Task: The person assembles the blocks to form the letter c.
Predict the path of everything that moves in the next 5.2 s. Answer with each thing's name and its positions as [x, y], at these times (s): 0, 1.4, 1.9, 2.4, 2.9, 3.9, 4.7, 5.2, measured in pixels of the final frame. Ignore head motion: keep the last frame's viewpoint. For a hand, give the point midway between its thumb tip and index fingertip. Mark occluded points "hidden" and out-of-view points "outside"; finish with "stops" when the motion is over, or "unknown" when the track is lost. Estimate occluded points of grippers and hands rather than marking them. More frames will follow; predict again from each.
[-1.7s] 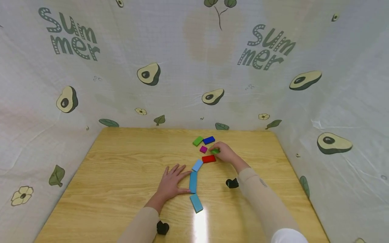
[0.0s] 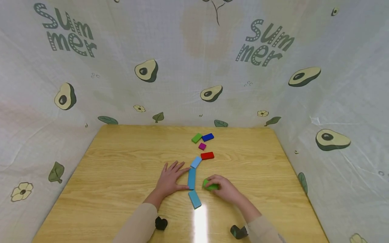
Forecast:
green rectangular block: [210, 184] [211, 202] [211, 202] [211, 203] [211, 204] [213, 207] stops
left hand: [190, 180] [189, 179] [194, 194] [197, 205] stops
right hand: [209, 192] [209, 209] [210, 207] [210, 208] [211, 209] [211, 211] [210, 214] [210, 214]

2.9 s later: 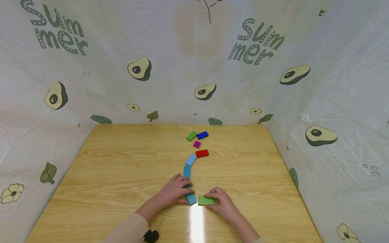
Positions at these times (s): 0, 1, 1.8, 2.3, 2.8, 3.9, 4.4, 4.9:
left hand: [193, 203] [194, 202] [194, 202] [194, 202] [194, 202] [193, 190] [189, 173] [188, 170]
right hand: [205, 205] [206, 207] [205, 210] [204, 210] [205, 210] [208, 200] [210, 175] [205, 155]

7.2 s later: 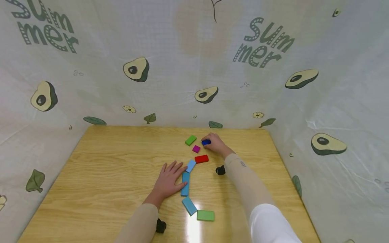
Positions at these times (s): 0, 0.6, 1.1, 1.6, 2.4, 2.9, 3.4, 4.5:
dark blue rectangular block: [207, 142] [213, 148] [216, 152] [217, 157] [216, 161] stops
right hand: [203, 145] [209, 150] [212, 154] [214, 158] [213, 162] [213, 163] [213, 163] [216, 165]

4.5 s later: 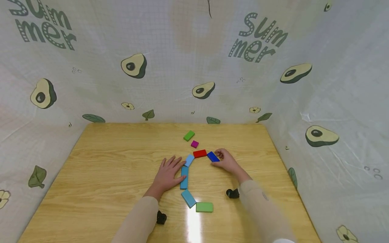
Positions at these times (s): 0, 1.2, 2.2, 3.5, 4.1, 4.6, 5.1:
green rectangular block: [189, 136] [189, 136] [189, 136] [188, 136] [189, 137] [192, 137] [197, 139]
right hand: [214, 160] [214, 158] [208, 148] [188, 139] [185, 140] [189, 140] [194, 143]

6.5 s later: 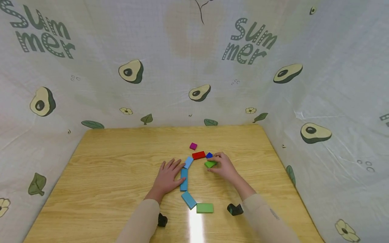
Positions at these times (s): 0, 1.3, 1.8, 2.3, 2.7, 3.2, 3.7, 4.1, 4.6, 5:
green rectangular block: [211, 163] [220, 189] [222, 197] [221, 201] stops
right hand: [209, 167] [218, 195] [220, 204] [219, 209] [218, 209] [218, 209] [217, 209] [218, 208] [221, 183] [215, 164]

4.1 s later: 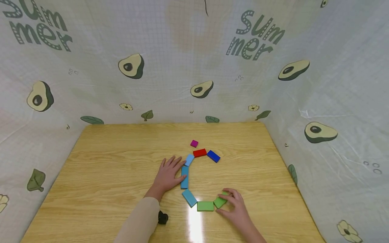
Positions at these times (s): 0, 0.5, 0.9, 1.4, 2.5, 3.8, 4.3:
right hand: [219, 207] [223, 182] [216, 163] [204, 149] [193, 145] [194, 145] [197, 150]

